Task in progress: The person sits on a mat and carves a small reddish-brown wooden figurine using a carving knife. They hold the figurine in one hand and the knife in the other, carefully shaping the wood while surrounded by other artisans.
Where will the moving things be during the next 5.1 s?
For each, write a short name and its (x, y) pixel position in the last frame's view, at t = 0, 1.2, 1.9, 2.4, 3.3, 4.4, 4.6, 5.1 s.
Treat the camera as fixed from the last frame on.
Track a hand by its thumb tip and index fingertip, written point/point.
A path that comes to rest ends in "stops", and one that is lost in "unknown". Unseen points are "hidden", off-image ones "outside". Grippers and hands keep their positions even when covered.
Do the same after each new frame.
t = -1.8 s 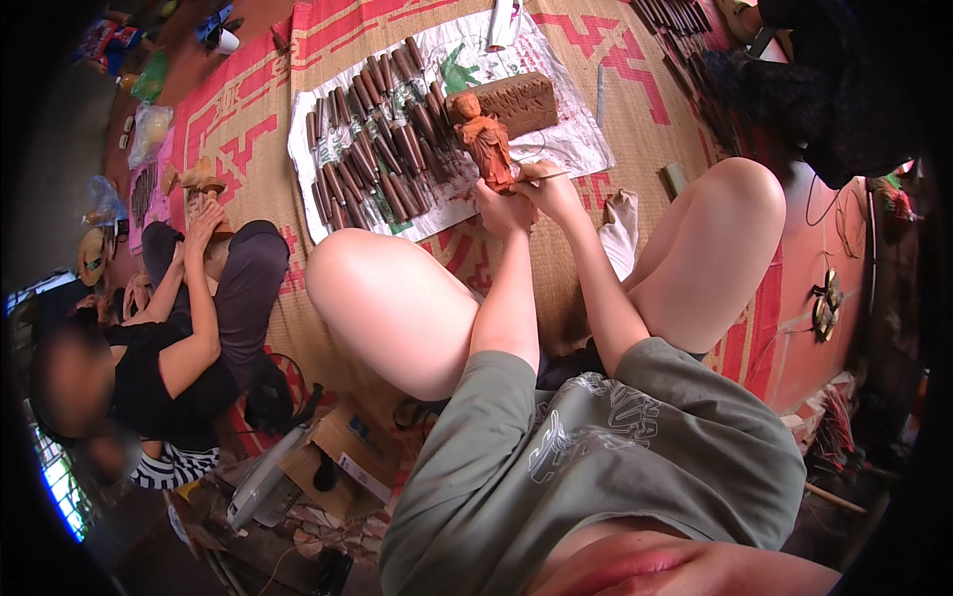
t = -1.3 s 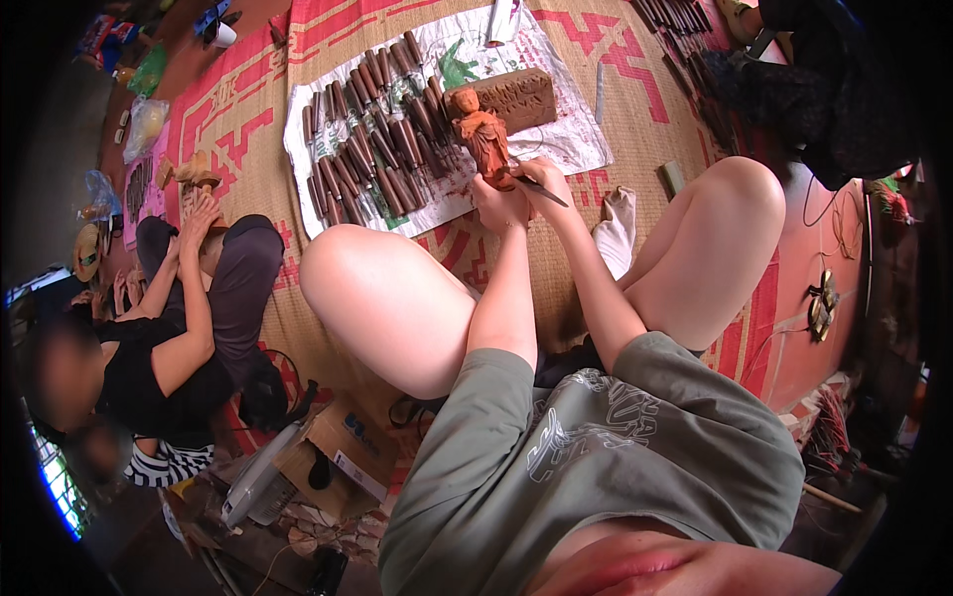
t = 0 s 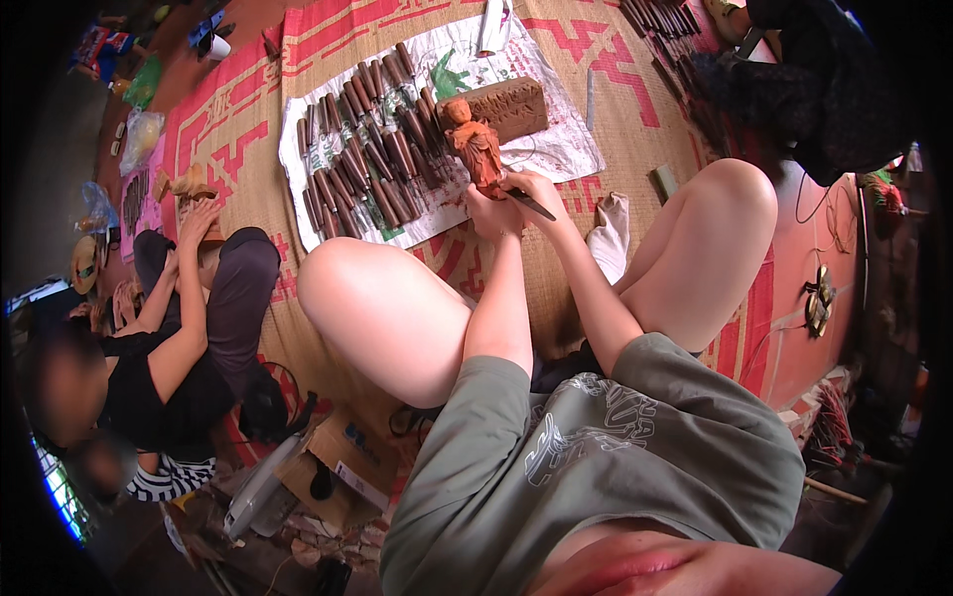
dark carving knife: (529, 203) (514, 199) (500, 189) (505, 201) (511, 193) (513, 188) (512, 197) (521, 188)

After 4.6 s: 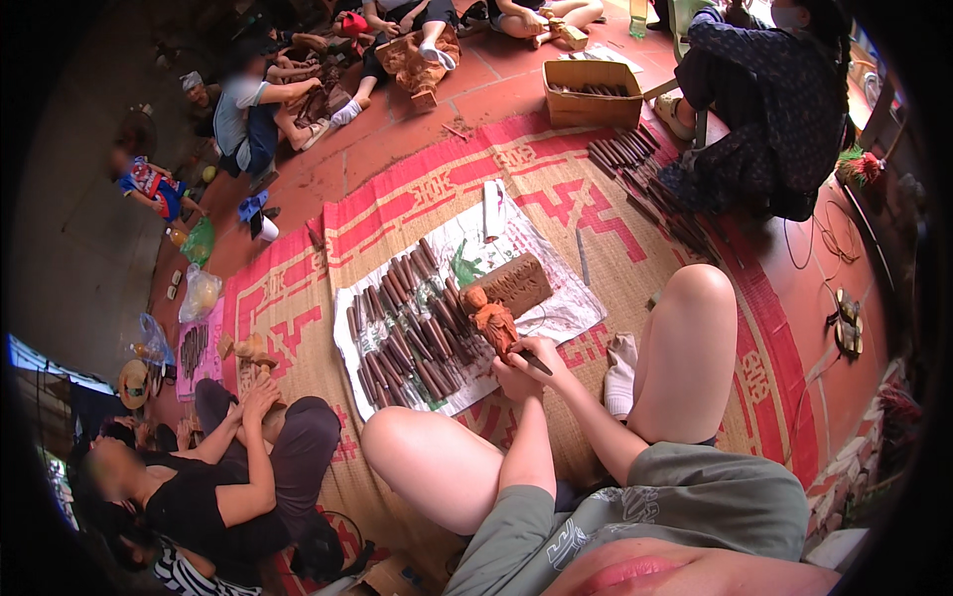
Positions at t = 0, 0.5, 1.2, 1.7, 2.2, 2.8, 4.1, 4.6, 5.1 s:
dark carving knife: (533, 361) (539, 352) (543, 357) (540, 352) (544, 355) stops

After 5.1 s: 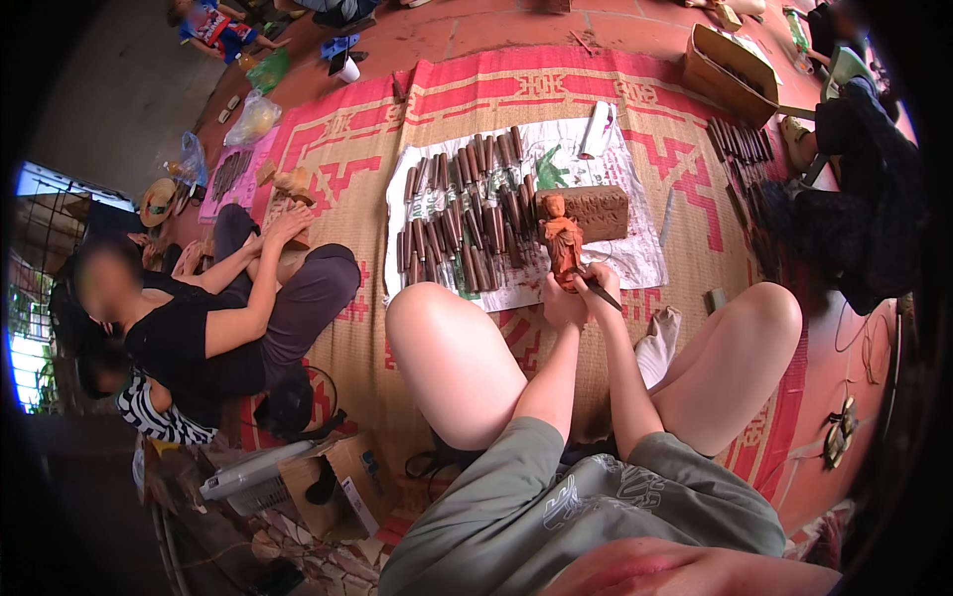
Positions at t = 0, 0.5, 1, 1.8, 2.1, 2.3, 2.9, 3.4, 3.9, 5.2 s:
dark carving knife: (600, 292) (599, 285) (600, 290) (600, 294) (599, 292) (594, 284) (600, 289) (597, 293) (599, 285) (617, 279)
right hand: (575, 278)/(586, 281) (575, 282)/(585, 284) (576, 279)/(584, 280) (573, 285)/(582, 286) (569, 284)/(578, 283) (571, 278)/(581, 277) (572, 281)/(582, 283) (573, 281)/(581, 282) (570, 279)/(577, 280) (592, 268)/(598, 267)

